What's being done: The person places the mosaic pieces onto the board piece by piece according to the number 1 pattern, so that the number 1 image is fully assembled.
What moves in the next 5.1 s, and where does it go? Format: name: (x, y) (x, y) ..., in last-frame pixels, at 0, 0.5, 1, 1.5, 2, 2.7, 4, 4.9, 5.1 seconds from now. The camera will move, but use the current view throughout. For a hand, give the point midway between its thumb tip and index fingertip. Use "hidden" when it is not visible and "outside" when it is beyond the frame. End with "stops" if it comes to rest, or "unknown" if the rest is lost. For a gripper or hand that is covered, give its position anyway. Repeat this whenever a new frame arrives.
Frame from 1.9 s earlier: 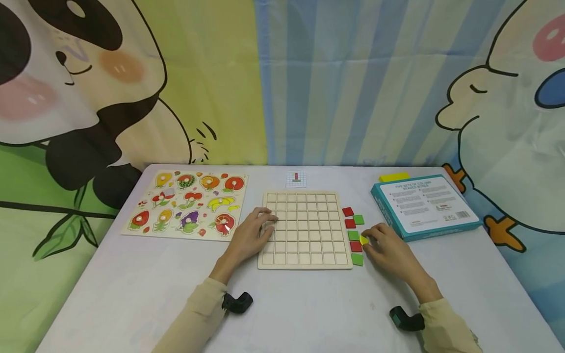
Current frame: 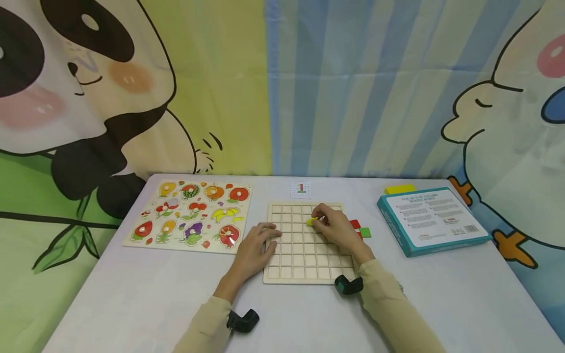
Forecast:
yellow square mosaic tile: (312, 222) (300, 218) stops
right hand: (311, 220) (300, 216) (295, 217) (295, 218) (303, 218) (333, 219) (348, 225) (347, 218) (345, 218)

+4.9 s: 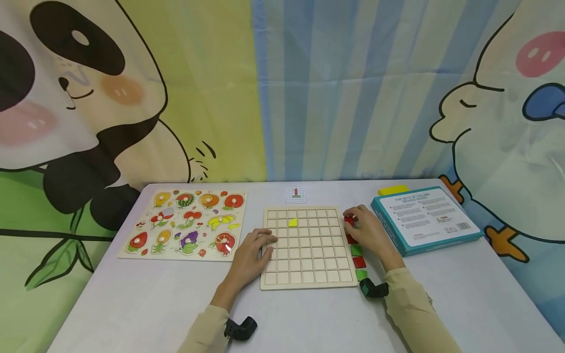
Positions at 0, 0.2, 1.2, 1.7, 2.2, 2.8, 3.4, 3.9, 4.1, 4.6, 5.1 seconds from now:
red square mosaic tile: (349, 221) (346, 219) (328, 217) (313, 219) (304, 219) stops
right hand: (342, 220) (340, 220) (321, 218) (305, 220) (296, 222) (295, 223) (297, 221) (309, 226) (319, 227) (340, 230) (350, 238)

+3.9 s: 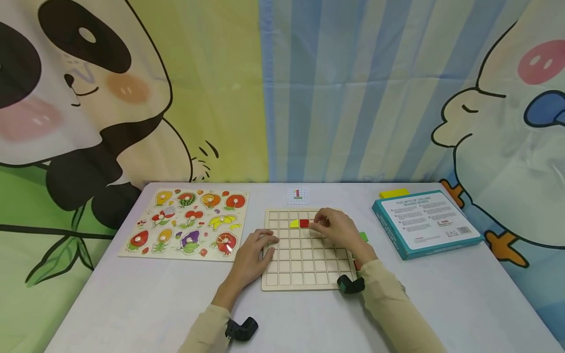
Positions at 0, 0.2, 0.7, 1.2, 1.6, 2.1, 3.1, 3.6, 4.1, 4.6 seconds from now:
red square mosaic tile: (354, 240) (354, 240) (354, 240) (354, 240) (352, 240) (353, 239) (351, 236) (340, 232) (324, 230) (311, 228)
right hand: (311, 227) (320, 228) (341, 232) (351, 240) (351, 240) (351, 241) (351, 233) (341, 229) (325, 226) (312, 225)

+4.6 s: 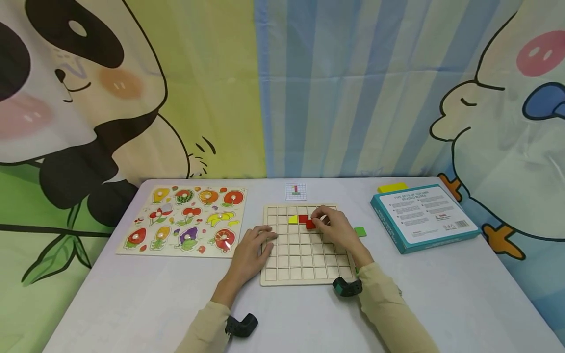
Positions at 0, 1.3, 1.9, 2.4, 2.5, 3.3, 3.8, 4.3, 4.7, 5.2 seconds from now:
red square mosaic tile: (359, 259) (359, 259) (359, 259) (359, 259) (359, 259) (359, 259) (359, 258) (361, 255) (352, 246) (335, 240)
right hand: (311, 221) (303, 228) (310, 228) (326, 233) (330, 236) (353, 253) (354, 261) (357, 256) (349, 245) (335, 239)

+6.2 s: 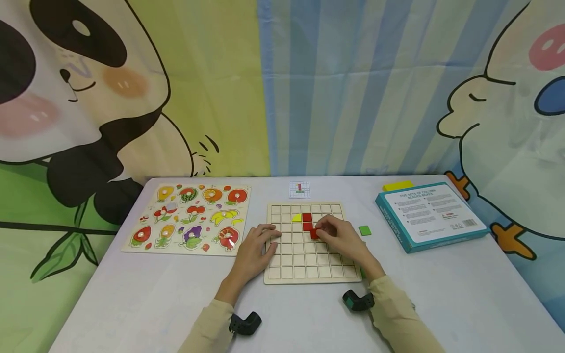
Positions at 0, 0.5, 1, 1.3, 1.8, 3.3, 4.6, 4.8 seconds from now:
green square mosaic tile: (363, 273) (363, 273) (363, 273) (363, 273) (363, 273) (368, 269) (325, 245) (318, 244)
right hand: (315, 231) (309, 235) (309, 236) (322, 233) (342, 236) (365, 274) (324, 248) (317, 247)

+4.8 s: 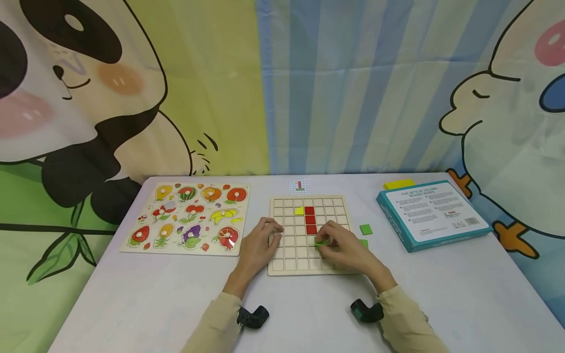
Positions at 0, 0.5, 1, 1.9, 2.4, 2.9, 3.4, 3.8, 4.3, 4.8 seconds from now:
green square mosaic tile: (319, 244) (303, 240) stops
right hand: (318, 247) (303, 245) (300, 245) (300, 244) (317, 238) (347, 234) (358, 244) (359, 245) (358, 243) (358, 235)

